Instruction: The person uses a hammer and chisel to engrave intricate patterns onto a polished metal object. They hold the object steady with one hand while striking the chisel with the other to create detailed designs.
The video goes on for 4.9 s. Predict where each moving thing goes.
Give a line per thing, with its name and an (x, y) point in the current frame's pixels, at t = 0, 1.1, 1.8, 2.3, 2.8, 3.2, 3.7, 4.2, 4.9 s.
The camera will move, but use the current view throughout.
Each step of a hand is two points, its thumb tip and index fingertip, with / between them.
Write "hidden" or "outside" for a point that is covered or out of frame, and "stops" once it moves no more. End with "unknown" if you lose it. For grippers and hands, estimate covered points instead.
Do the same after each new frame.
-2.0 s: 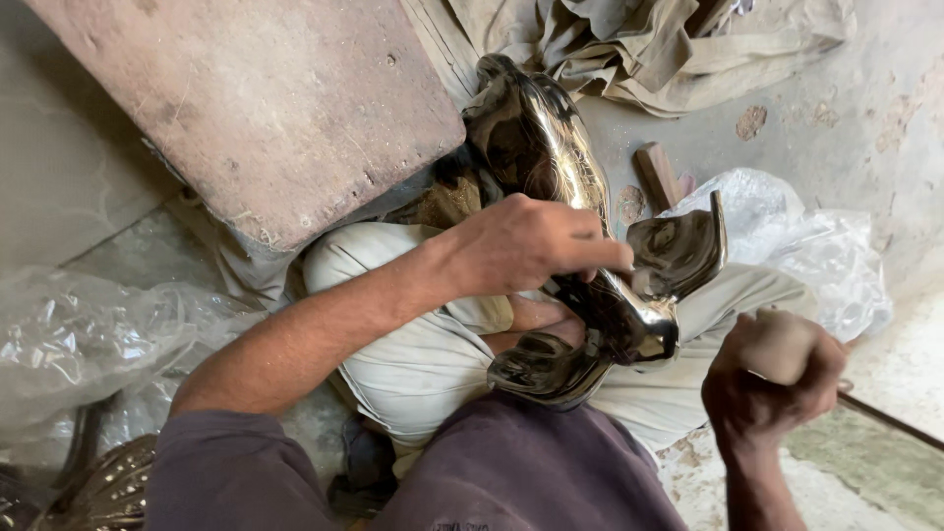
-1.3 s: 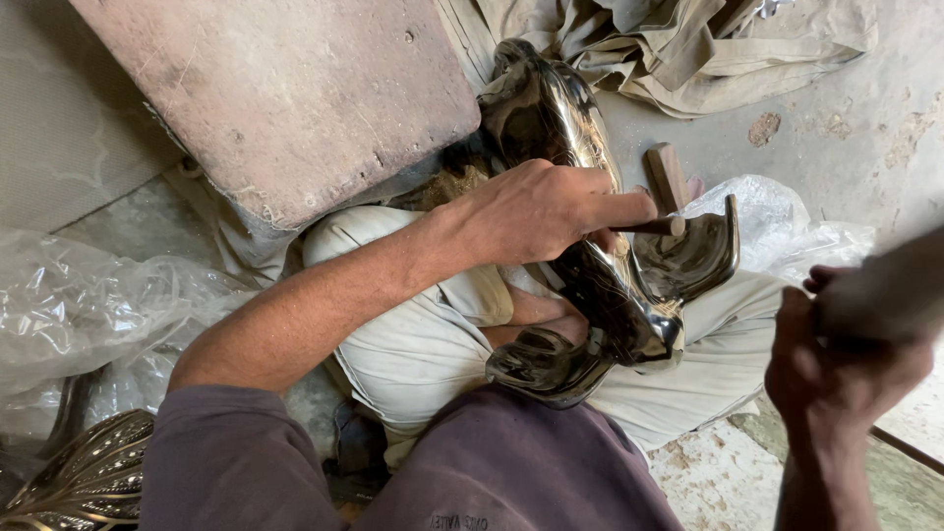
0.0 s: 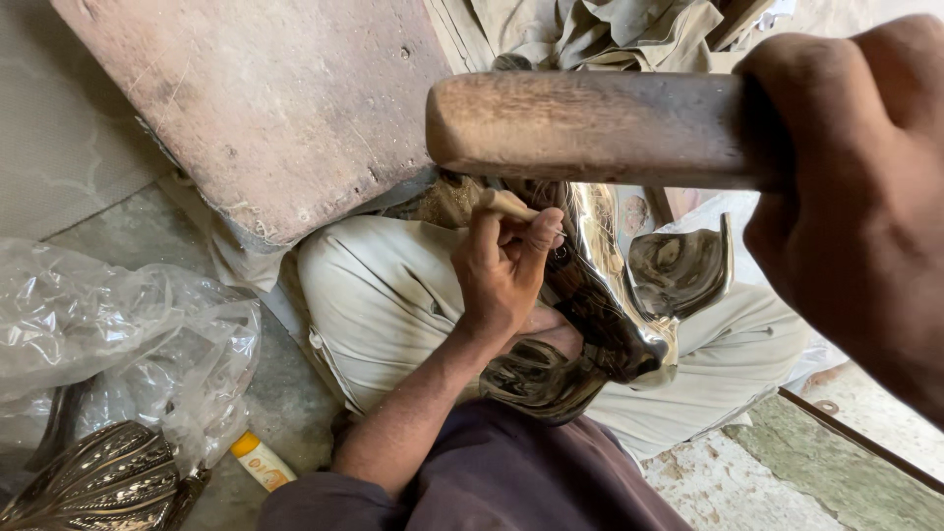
wooden mallet stick: (693, 130) (822, 191) (765, 310) (880, 327) (744, 163) (682, 166) (603, 133) (740, 62) (804, 255)
small metal chisel: (519, 211) (627, 190) (646, 247) (652, 213) (571, 191) (522, 210) (514, 220) (555, 199) (625, 233)
left hand: (552, 217)/(534, 221) (630, 229)/(629, 191) (631, 251)/(651, 232) (633, 233)/(661, 202) (588, 220)/(574, 194) (550, 218)/(533, 218) (546, 223)/(531, 224) (581, 225)/(564, 216) (615, 245)/(648, 218)
right hand: (780, 138)/(771, 80) (862, 210)/(877, 173) (784, 337)/(824, 331) (816, 331)/(869, 291) (809, 181)/(817, 156) (746, 163)/(735, 126) (637, 114)/(647, 83) (814, 94)/(799, 33) (849, 278)/(873, 241)

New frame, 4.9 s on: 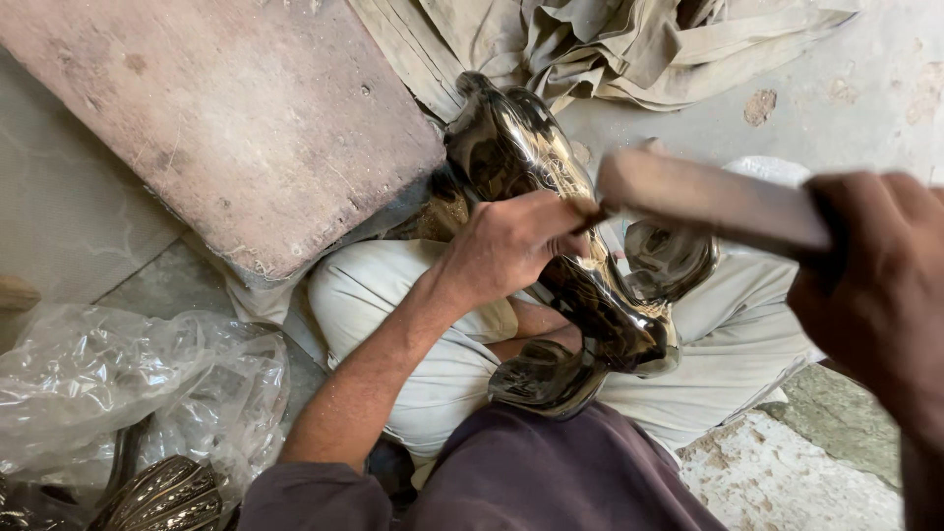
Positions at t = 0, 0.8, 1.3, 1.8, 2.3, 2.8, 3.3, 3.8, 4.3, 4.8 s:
wooden mallet stick: (767, 215) (785, 219) (534, 141) (637, 150) (720, 104) (690, 33) (686, 44) (778, 88) (768, 212) (709, 136)
small metal chisel: (588, 223) (484, 215) (475, 222) (448, 202) (536, 137) (523, 140) (516, 146) (574, 142) (629, 191) (527, 161)
left hand: (583, 236)/(606, 205) (516, 231)/(500, 216) (500, 234)/(491, 224) (482, 210)/(464, 191) (555, 163)/(533, 127) (547, 165)/(523, 147) (546, 170)/(520, 148) (586, 180)/(577, 146) (586, 184)/(634, 163) (546, 190)/(526, 157)
right hand: (816, 231)/(829, 190) (745, 269)/(792, 237) (593, 132)/(613, 128) (674, 134)/(651, 106) (743, 94)/(739, 91) (731, 50)/(708, 4) (756, 41)/(732, 3) (790, 160)/(790, 115) (785, 232)/(805, 210) (737, 124)/(726, 113)

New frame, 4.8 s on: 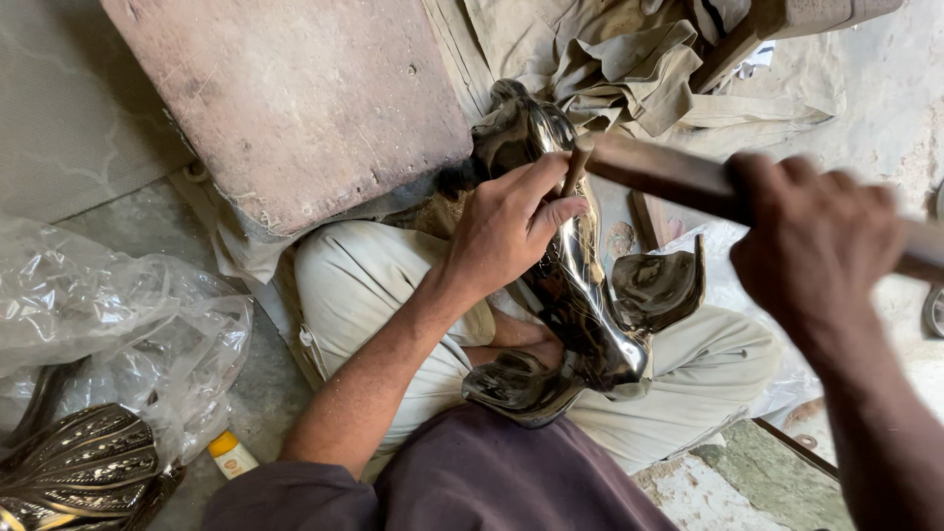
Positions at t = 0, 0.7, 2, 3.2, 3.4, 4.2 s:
wooden mallet stick: (730, 193) (566, 195) (810, 211) (767, 149) (745, 150) (770, 261)
small metal chisel: (572, 174) hidden (618, 205) (577, 184) (570, 184) (479, 150)
left hand: (585, 205)/(570, 171) (522, 234)/(497, 230) (617, 233)/(621, 206) (579, 211)/(585, 170) (579, 213)/(575, 183) (511, 169)/(490, 160)
right hand: (757, 188)/(750, 176) (614, 192)/(602, 144) (789, 280)/(803, 238) (764, 179)/(779, 149) (771, 175)/(782, 138) (756, 278)/(807, 264)

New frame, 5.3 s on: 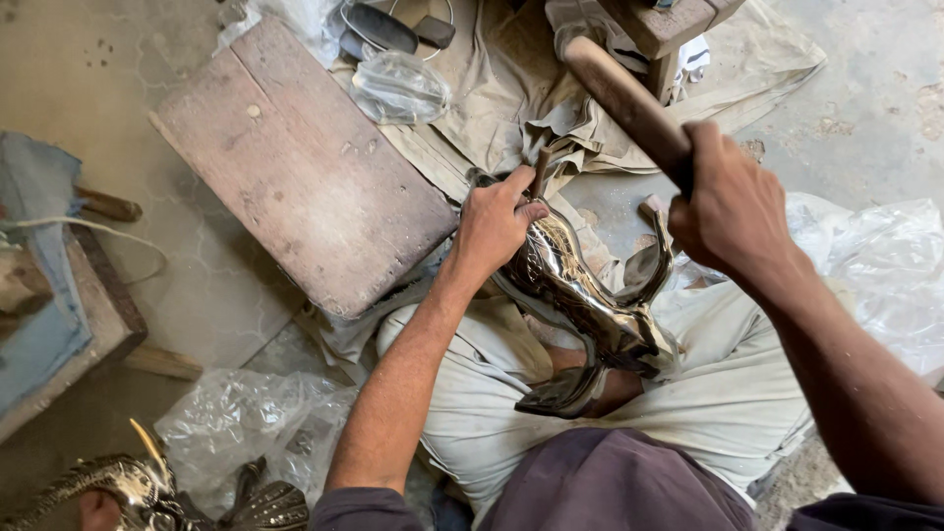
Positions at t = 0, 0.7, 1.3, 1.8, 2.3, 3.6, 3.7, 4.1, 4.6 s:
wooden mallet stick: (656, 133) (681, 143) (643, 144) (718, 237) (709, 236) (694, 225) (677, 191) (569, 187) (711, 241)
small metal chisel: (538, 178) (548, 190) (502, 215) (529, 196) (565, 218) (558, 227) (544, 227) (498, 246) (572, 217)
left hand: (550, 207)/(533, 185) (552, 217)/(540, 191) (531, 225)/(515, 218) (545, 224)/(533, 203) (566, 248)/(564, 219) (562, 249)/(560, 221) (560, 251)/(550, 228) (529, 253)/(518, 250) (580, 249)/(572, 221)
right hand: (692, 193)/(695, 140) (699, 197)/(707, 147) (608, 143)/(617, 129) (713, 298)/(743, 262) (739, 292)/(755, 255) (745, 258)/(744, 217) (714, 229)/(715, 182) (591, 171)/(593, 151) (768, 259)/(763, 240)

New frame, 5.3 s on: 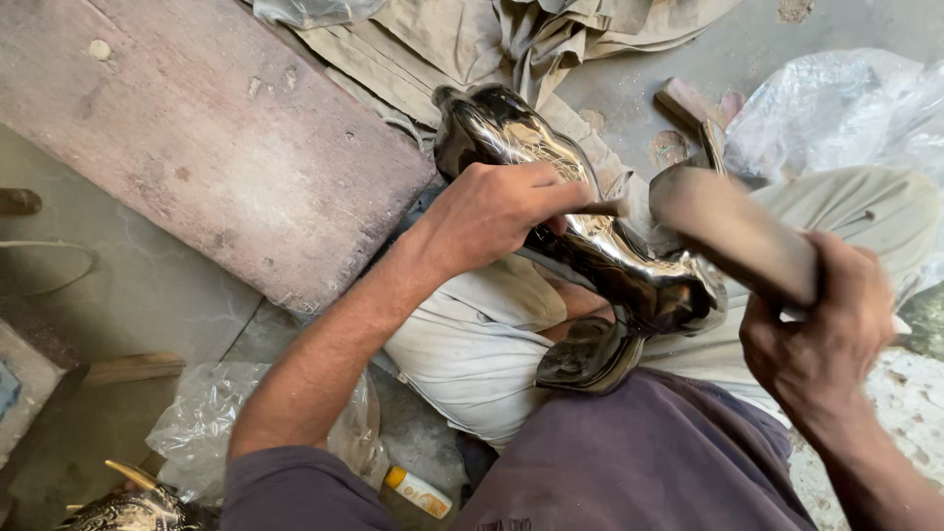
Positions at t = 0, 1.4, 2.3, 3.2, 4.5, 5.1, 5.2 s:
wooden mallet stick: (760, 251) (724, 104) (651, 111) (770, 242) (554, 152) (621, 111) (695, 115)
small metal chisel: (593, 208) (532, 182) (509, 181) (613, 221) (496, 224) (496, 200) (527, 183)
left hand: (559, 205)/(586, 195) (550, 205)/(537, 180) (532, 204)/(518, 181) (568, 208)/(598, 203) (519, 231)/(511, 224) (523, 213)/(509, 198) (547, 209)/(533, 179)
right hand: (774, 277)/(807, 246) (753, 145)/(726, 101) (717, 119)/(699, 81) (792, 255)/(814, 225) (623, 122)/(600, 102) (694, 112)/(671, 69) (760, 118)/(736, 82)

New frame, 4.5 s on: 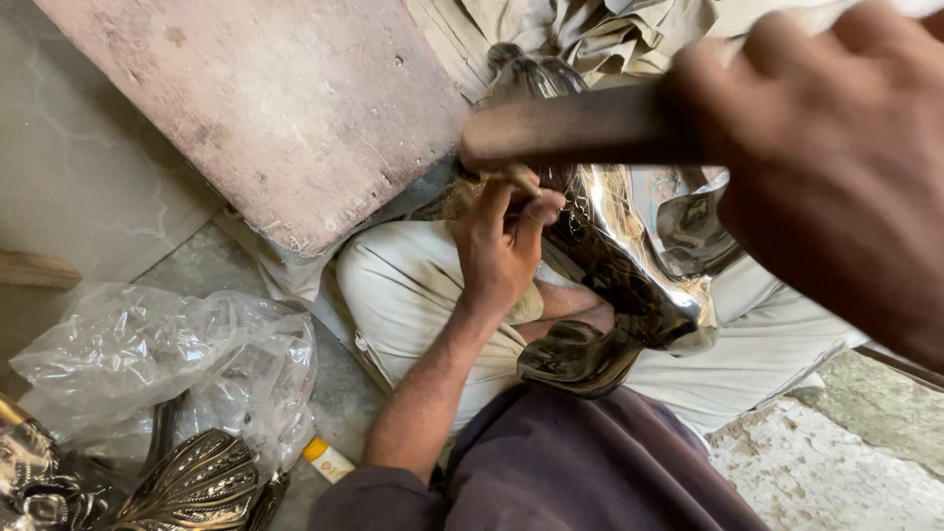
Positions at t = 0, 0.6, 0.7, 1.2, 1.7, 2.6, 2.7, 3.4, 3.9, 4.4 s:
wooden mallet stick: (649, 125) (708, 108) (749, 139) (906, 82) (811, 140) (798, 258) (861, 257) (725, 148) (616, 126) (750, 156)
small metal chisel: (533, 189) (538, 163) (575, 155) (599, 160) (598, 163) (630, 211) (639, 221) (553, 187) (512, 198) (575, 175)
left hand: (557, 202)/(544, 194) (565, 184)/(549, 166) (589, 188)/(581, 154) (608, 193)/(609, 142) (606, 190)/(607, 148) (604, 206)/(643, 192) (604, 207)/(639, 205) (573, 200)/(567, 181) (549, 207)/(532, 207) (591, 204)/(589, 173)
right hand: (737, 114)/(723, 87) (781, 130)/(775, 81) (810, 159)/(798, 119) (862, 158)/(863, 97) (887, 173)/(885, 102) (840, 263)/(852, 236) (830, 261)/(892, 238) (805, 174)/(804, 120) (669, 121)/(669, 86) (823, 184)/(810, 137)

